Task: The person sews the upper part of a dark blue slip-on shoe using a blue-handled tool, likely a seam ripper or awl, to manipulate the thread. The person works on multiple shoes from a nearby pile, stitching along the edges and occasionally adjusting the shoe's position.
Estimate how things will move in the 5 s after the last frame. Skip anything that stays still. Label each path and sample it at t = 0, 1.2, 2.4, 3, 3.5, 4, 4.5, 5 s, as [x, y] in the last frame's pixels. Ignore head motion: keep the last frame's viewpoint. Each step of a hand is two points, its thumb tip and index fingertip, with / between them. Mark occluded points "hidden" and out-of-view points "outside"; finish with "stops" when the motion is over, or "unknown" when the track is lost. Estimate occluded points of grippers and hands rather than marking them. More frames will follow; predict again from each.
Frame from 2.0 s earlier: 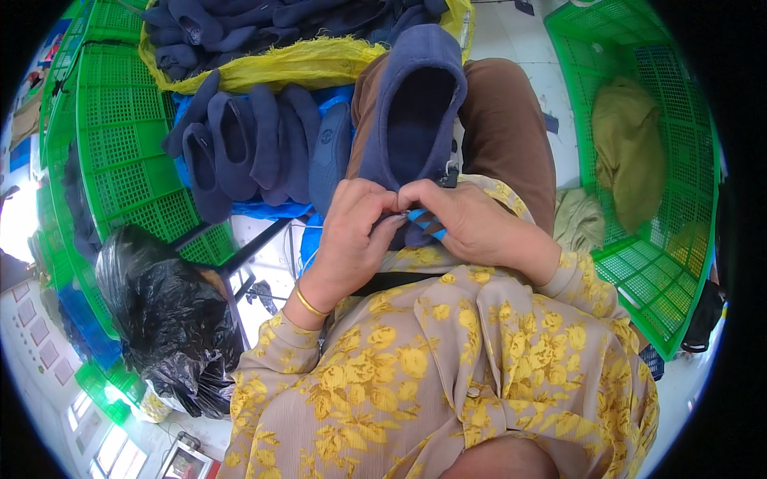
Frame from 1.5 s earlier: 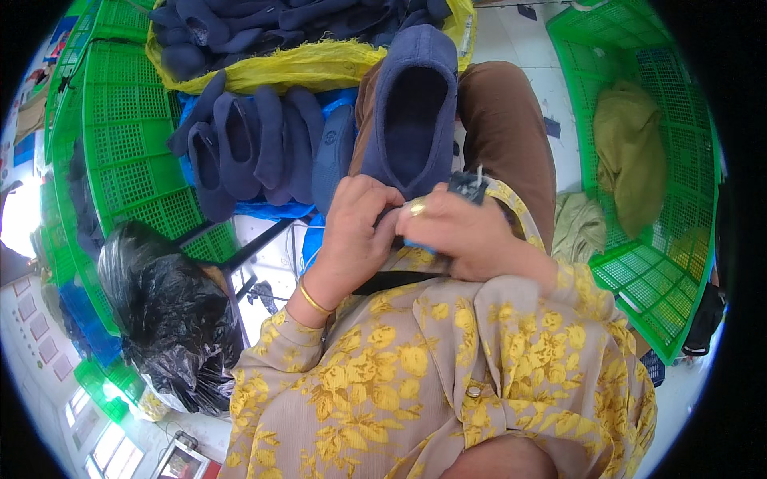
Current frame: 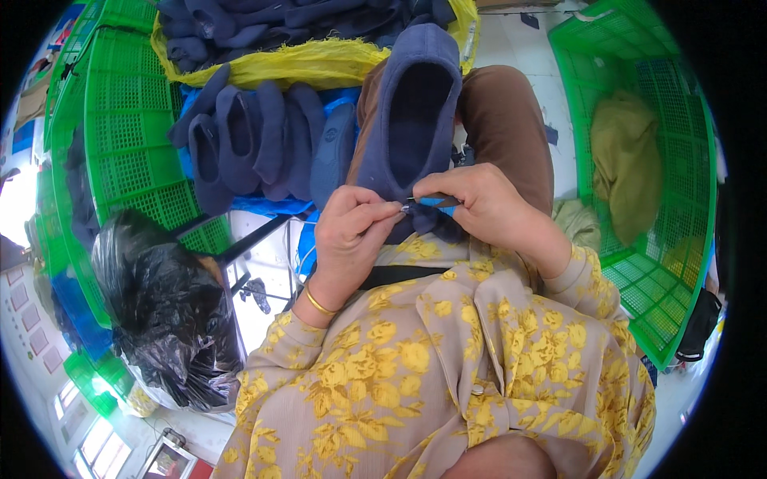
dark blue slip-on shoe with bow: [412, 126] [407, 125] [406, 126] [404, 124] stops
small black thread snips: [436, 200] [390, 196] [429, 214] [417, 211] [408, 212] [416, 207] [411, 211] [424, 185]
right hand: [439, 200]/[418, 193] [419, 198]/[400, 186] [442, 222]/[420, 213] [428, 216]/[423, 212] [422, 215]/[408, 198] [425, 212]/[413, 198] [419, 216]/[406, 188] [413, 207]/[402, 190]

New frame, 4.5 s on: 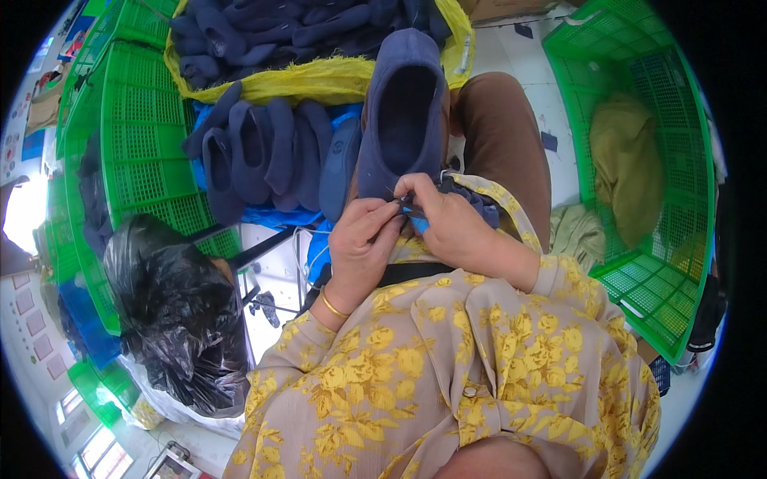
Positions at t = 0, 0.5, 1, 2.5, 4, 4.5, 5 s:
dark blue slip-on shoe with bow: [403, 125] [404, 126] [396, 125] [404, 193] [403, 191] [407, 181] [416, 190]
small black thread snips: [412, 211] [422, 182] [435, 143] [464, 183] [559, 218] [577, 244] [524, 186]
left hand: [395, 221]/[396, 205] [399, 225]/[400, 211] [389, 218]/[391, 211] [399, 140]/[396, 142] [360, 119]/[361, 107] [400, 135]/[398, 129] [417, 151]/[416, 146]
right hand: [420, 217]/[407, 188] [415, 208]/[404, 192] [403, 147]/[396, 143] [451, 183]/[454, 161] [537, 217]/[533, 213] [570, 240]/[569, 237] [504, 184]/[506, 170]

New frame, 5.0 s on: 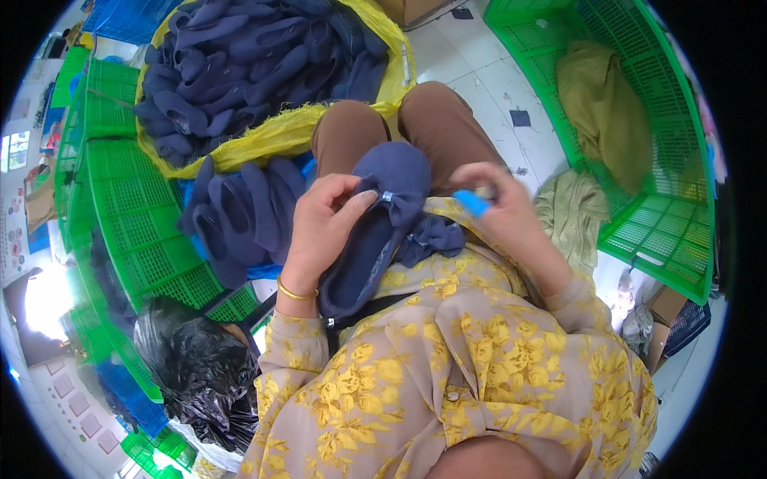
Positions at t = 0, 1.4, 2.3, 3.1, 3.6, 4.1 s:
dark blue slip-on shoe with bow: [374, 231] [417, 204] [417, 207] [415, 207] [412, 213] [412, 213]
small black thread snips: [482, 192] [518, 185] [464, 183] [466, 185] hidden hidden
left hand: [365, 194]/[365, 188] [404, 152]/[404, 146] [421, 159]/[420, 154] [417, 154]/[417, 150] [419, 166]/[422, 169] [417, 163]/[424, 168]
right hand: [460, 196]/[460, 181] [499, 179]/[495, 179] [470, 195]/[454, 185] [447, 187]/[446, 185] [442, 186]/[439, 181] [453, 191]/[449, 177]

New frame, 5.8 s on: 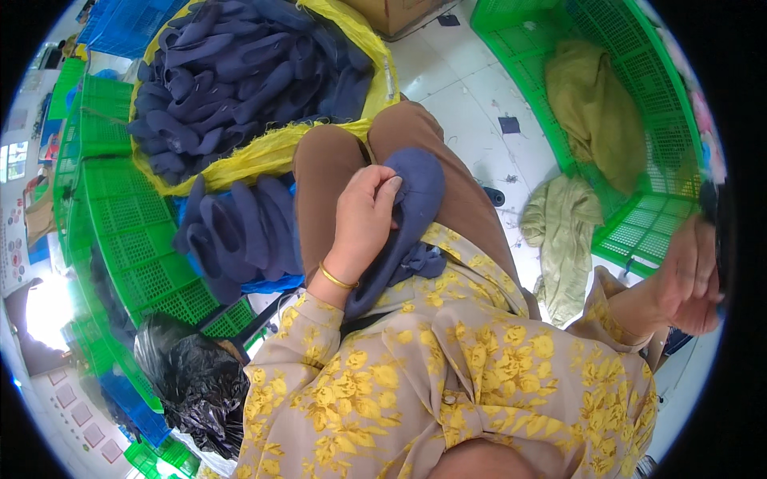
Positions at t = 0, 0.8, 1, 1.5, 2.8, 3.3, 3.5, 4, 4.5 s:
small black thread snips: hidden [444, 202] [429, 203] [551, 163] [475, 205] [435, 210] [469, 191] [542, 150] [565, 165]
left hand: [398, 179]/[396, 180] [399, 209]/[399, 208] [393, 206]/[397, 205] [382, 201]/[384, 201] [406, 215]/[407, 213] [404, 210]/[408, 208] [406, 208]/[409, 207] [407, 198]/[407, 203] [400, 195]/[398, 194]

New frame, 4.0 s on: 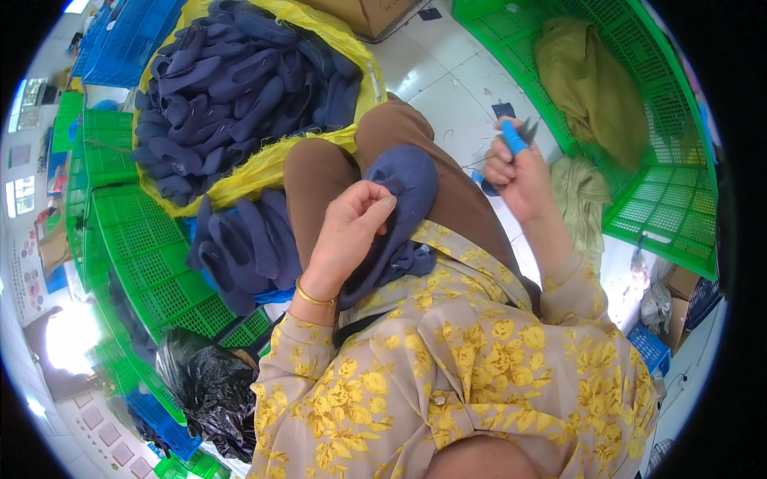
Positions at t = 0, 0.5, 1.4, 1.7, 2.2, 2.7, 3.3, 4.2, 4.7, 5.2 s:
dark blue slip-on shoe with bow: [391, 225] [390, 224] [395, 221] [385, 228] [387, 228] [385, 229] [95, 278] hidden hidden hidden
small black thread snips: [526, 133] [555, 145] [623, 129] [410, 205] [401, 193] [402, 189] [423, 202] [459, 223] [412, 256] [455, 203]
plain dark blue slip-on shoe: hidden hidden hidden hidden hidden hidden [295, 244] [281, 187] [371, 164] [381, 182]
dark blue fabric bow: hidden hidden hidden hidden hidden hidden hidden hidden [388, 261] [400, 232]
left hand: [391, 199]/[393, 204] [386, 197]/[385, 197] [392, 189]/[391, 184] [382, 186]/[381, 189] [381, 186]/[381, 189] [381, 195]/[378, 196] [126, 323]/[125, 306] [266, 246]/[258, 243] [349, 247]/[351, 236] [345, 259]/[356, 245]
right hand: [507, 130]/[501, 124] [544, 136]/[540, 131] [599, 128]/[591, 111] [425, 221]/[428, 198] [427, 210]/[426, 199] [419, 204]/[423, 194] [492, 152]/[489, 163] [444, 239]/[437, 227] [425, 264]/[402, 247] [421, 218]/[421, 213]

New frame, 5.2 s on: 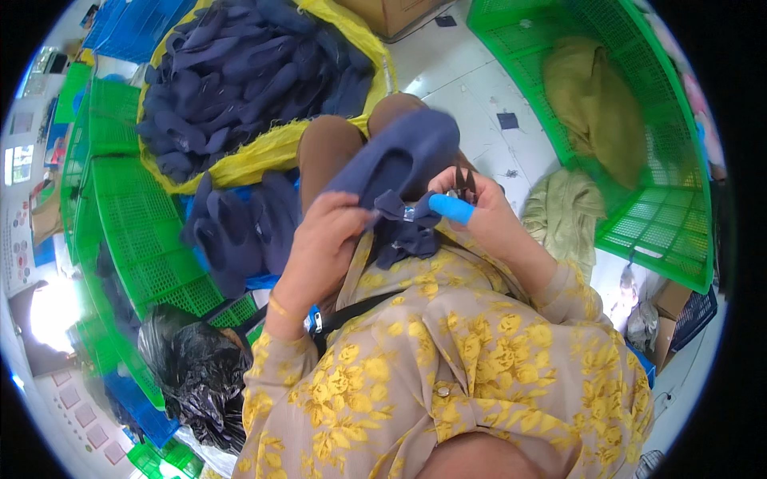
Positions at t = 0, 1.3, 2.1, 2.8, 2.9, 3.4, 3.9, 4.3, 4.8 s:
small black thread snips: [464, 187] [465, 214] [471, 245] [461, 261] [459, 264] [433, 249] [460, 246] [482, 243] [482, 270]
plain dark blue slip-on shoe: [389, 168] [391, 184] stops
dark blue fabric bow: [407, 212] [424, 221] [433, 245] [405, 274] [400, 264] [413, 269] [417, 260] [419, 256] [423, 265]
left hand: [349, 237]/[362, 223] [402, 208]/[409, 203] [413, 243]/[423, 229] [390, 278]/[386, 268] [374, 271]/[380, 262] [385, 286]/[404, 287] [406, 286]/[412, 289] [383, 257]/[390, 239] [415, 270]/[419, 251]
right hand: [430, 199]/[430, 195] [432, 234]/[436, 209] [430, 259]/[440, 242] [500, 259]/[492, 237] [469, 290]/[470, 260] [442, 276]/[451, 256] [449, 263]/[449, 248] [452, 267]/[452, 243] [450, 281]/[454, 268]

